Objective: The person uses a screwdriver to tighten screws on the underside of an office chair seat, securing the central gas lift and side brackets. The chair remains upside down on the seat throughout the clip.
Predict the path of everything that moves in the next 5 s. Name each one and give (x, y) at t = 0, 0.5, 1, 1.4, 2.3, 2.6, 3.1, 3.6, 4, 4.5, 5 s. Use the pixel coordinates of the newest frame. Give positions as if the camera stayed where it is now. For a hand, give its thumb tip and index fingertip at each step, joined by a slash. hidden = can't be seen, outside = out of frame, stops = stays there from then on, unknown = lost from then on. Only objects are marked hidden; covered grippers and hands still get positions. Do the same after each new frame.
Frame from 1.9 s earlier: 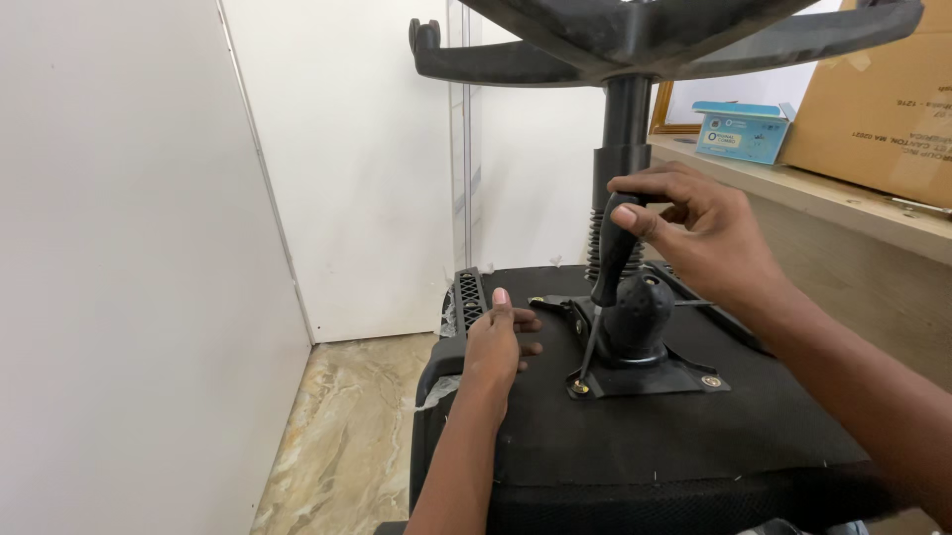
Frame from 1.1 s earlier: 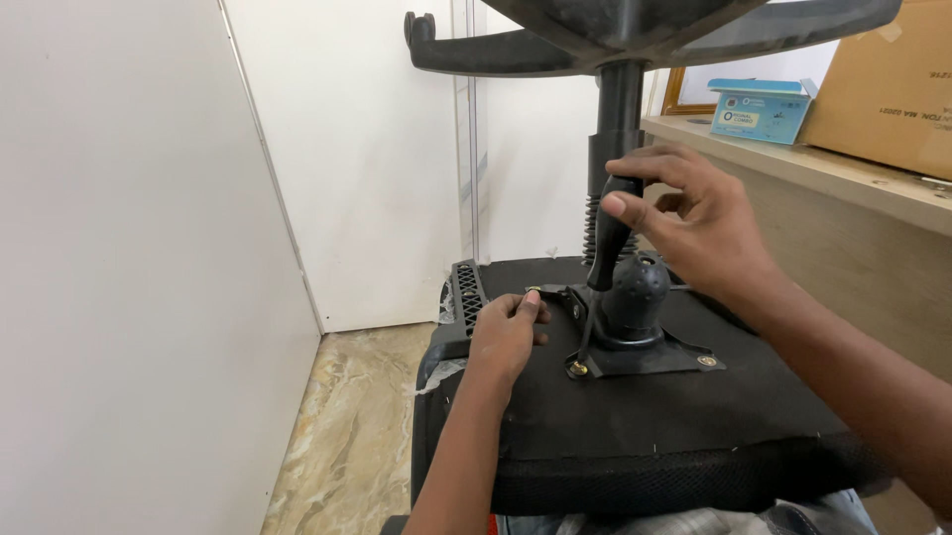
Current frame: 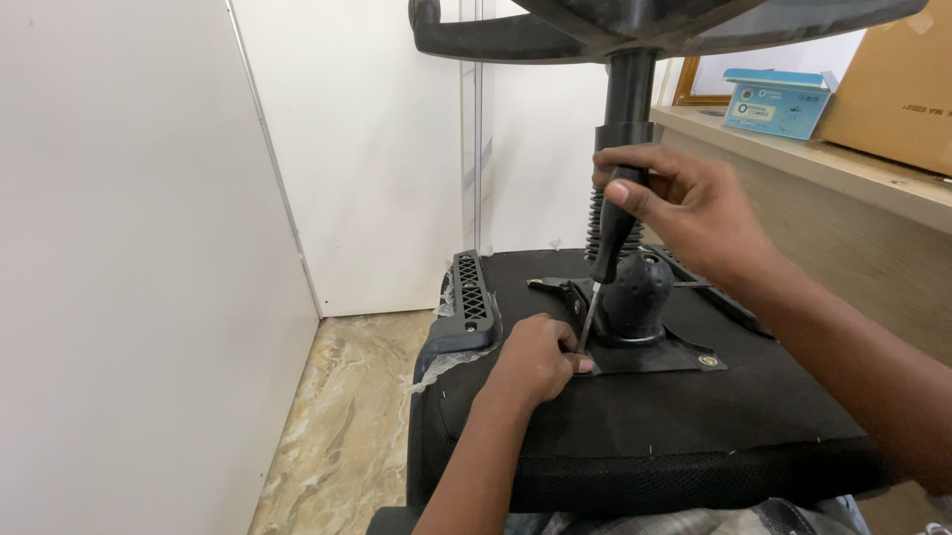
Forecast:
black-handled screwdriver: (607, 259) (599, 259) (595, 258) (597, 258) (603, 260) (597, 259) (601, 260) (609, 260) (612, 258) (619, 241) (617, 238)
left hand: (589, 367)/(571, 354) (600, 370)/(576, 355) (602, 369)/(575, 339) (498, 272)/(522, 298) (450, 289)/(491, 298) (451, 289)/(491, 297) (460, 286)/(498, 297) (461, 286)/(498, 297) (471, 276)/(506, 290) (664, 237)/(620, 224) (645, 241)/(614, 216)
right hand: (619, 204)/(610, 176) (614, 199)/(598, 170) (619, 183)/(594, 174) (618, 185)/(598, 171) (620, 188)/(601, 173) (614, 195)/(602, 160) (617, 191)/(608, 173) (631, 193)/(626, 175) (634, 190)/(624, 171) (629, 188)/(630, 169) (639, 185)/(631, 161)

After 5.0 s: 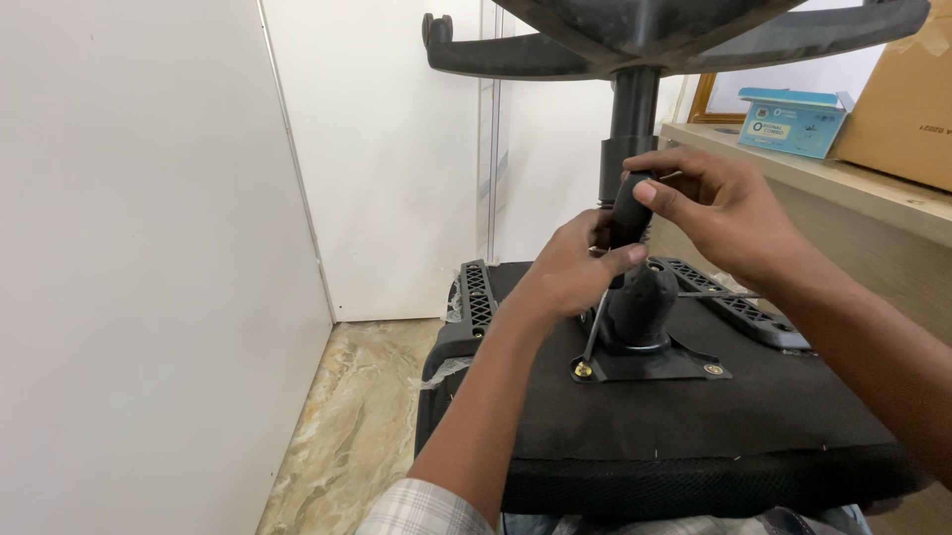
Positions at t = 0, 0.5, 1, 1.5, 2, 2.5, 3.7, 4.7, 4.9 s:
black-handled screwdriver: (620, 248) (622, 259) (611, 256) (615, 242) (620, 244) (618, 257) (614, 273) (728, 271) (731, 246)
left hand: (647, 251)/(618, 227) (569, 264)/(575, 247) (621, 238)/(611, 213) (644, 240)/(615, 219) (650, 249)/(625, 237) (637, 266)/(620, 257) (642, 296)/(625, 282) (592, 366)/(585, 365) (594, 368)/(579, 362)
right hand: (641, 197)/(635, 174) (656, 185)/(657, 155) (639, 190)/(629, 164) (640, 179)/(629, 150) (636, 189)/(640, 161) (638, 207)/(638, 178) (626, 220)/(629, 176) (739, 189)/(722, 169) (762, 152)/(742, 128)

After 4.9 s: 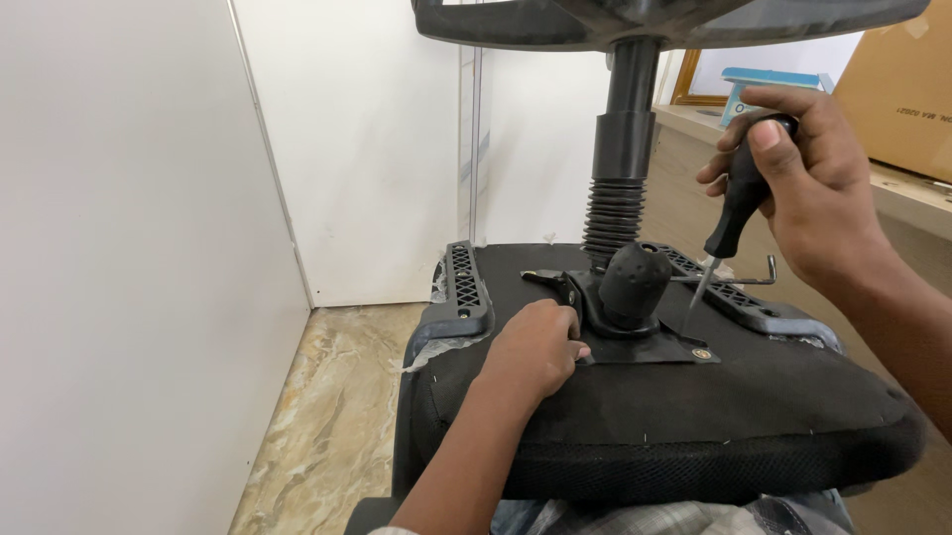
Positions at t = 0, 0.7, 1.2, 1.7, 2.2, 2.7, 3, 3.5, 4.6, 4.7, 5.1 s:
black-handled screwdriver: (729, 227) (770, 228) (761, 222) (641, 230) (615, 231) (593, 231) (596, 231) (581, 234) (594, 233) (597, 236) (601, 230)
left hand: (586, 352)/(571, 346) (590, 350)/(564, 348) (587, 348)/(567, 342) (583, 347)/(568, 340) (585, 350)/(566, 340) (585, 348)/(566, 334) (586, 348)/(567, 339) (582, 347)/(569, 342) (585, 345)/(569, 348) (584, 345)/(570, 346) (620, 261)/(574, 229)
right hand: (765, 129)/(744, 103) (803, 178)/(830, 127) (800, 171)/(818, 109) (660, 190)/(680, 127) (648, 166)/(634, 123) (602, 166)/(595, 129) (601, 165)/(607, 133) (583, 165)/(569, 133) (606, 166)/(597, 135) (608, 167)/(605, 153) (601, 163)/(607, 145)

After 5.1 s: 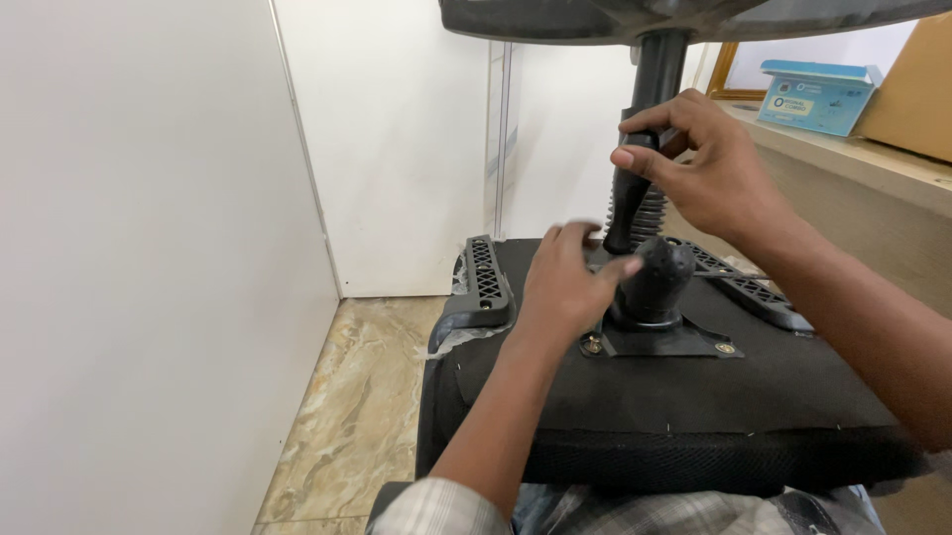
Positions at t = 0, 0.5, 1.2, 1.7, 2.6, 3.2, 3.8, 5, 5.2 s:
left hand: (639, 259)/(593, 227) (645, 197)/(619, 189) (652, 207)/(623, 193) (655, 212)/(617, 197) (650, 204)/(611, 183) (638, 207)/(612, 193) (647, 227)/(620, 215) (624, 279)/(611, 272) (604, 354)/(579, 351)
right hand: (622, 161)/(628, 144) (635, 144)/(627, 130) (649, 163)/(640, 135) (637, 174)/(639, 138) (635, 162)/(626, 136) (644, 175)/(622, 130) (645, 166)/(627, 144) (623, 179)/(608, 146) (627, 177)/(611, 143)

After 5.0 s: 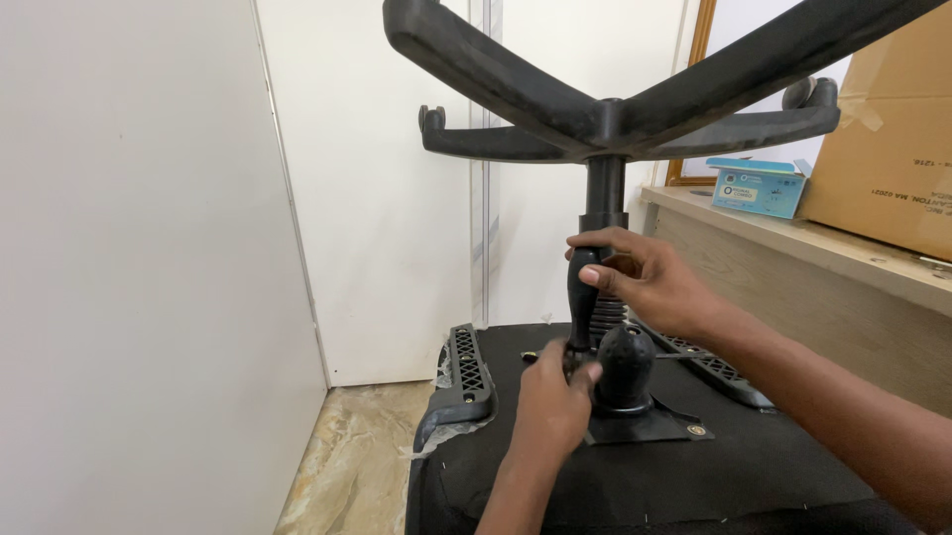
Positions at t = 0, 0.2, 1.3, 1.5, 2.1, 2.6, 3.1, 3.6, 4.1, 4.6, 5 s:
left hand: (595, 364)/(583, 357) (586, 436)/(562, 434) (582, 436)/(569, 435) (588, 432)/(571, 436) (582, 430)/(567, 440) (586, 431)/(567, 441) (588, 428)/(566, 447) (582, 428)/(563, 432) (584, 431)/(567, 432) (583, 427)/(566, 431) (609, 384)/(561, 341)
right hand: (583, 277)/(569, 245) (586, 275)/(571, 243) (580, 266)/(556, 238) (577, 274)/(571, 255) (573, 278)/(551, 244) (580, 282)/(584, 259) (577, 277)/(572, 255) (575, 269)/(554, 248) (581, 273)/(579, 265) (566, 286)/(568, 264) (565, 286)/(562, 259)

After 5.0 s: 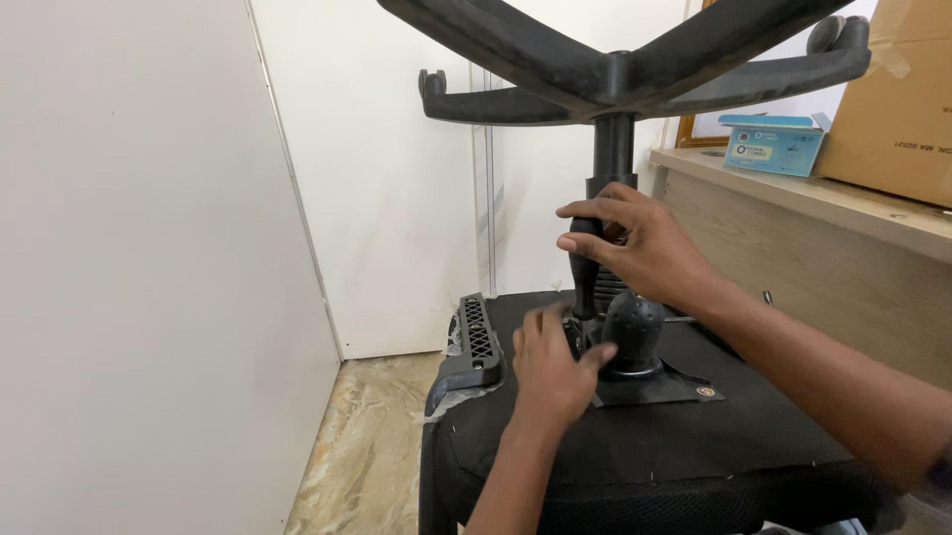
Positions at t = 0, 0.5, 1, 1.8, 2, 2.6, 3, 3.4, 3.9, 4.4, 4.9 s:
black-handled screwdriver: (585, 299) (581, 290) (580, 288) (587, 283) (594, 281) (596, 279) (604, 279) (607, 288) (603, 287) (602, 284) (608, 290)
left hand: (614, 346)/(566, 305) (610, 286)/(573, 270) (617, 270)/(590, 267) (604, 274)/(581, 273) (609, 275)/(581, 259) (612, 277)/(590, 269) (615, 285)/(593, 274) (626, 291)/(599, 277) (622, 293)/(607, 280) (614, 291)/(602, 283) (630, 298)/(607, 287)
right hand: (570, 249)/(566, 222) (575, 238)/(564, 218) (591, 246)/(559, 213) (593, 231)/(576, 210) (598, 228)/(577, 204) (611, 235)/(597, 212) (611, 245)/(603, 212) (616, 250)/(608, 209) (620, 241)/(600, 193) (620, 237)/(607, 203) (621, 248)/(616, 210)

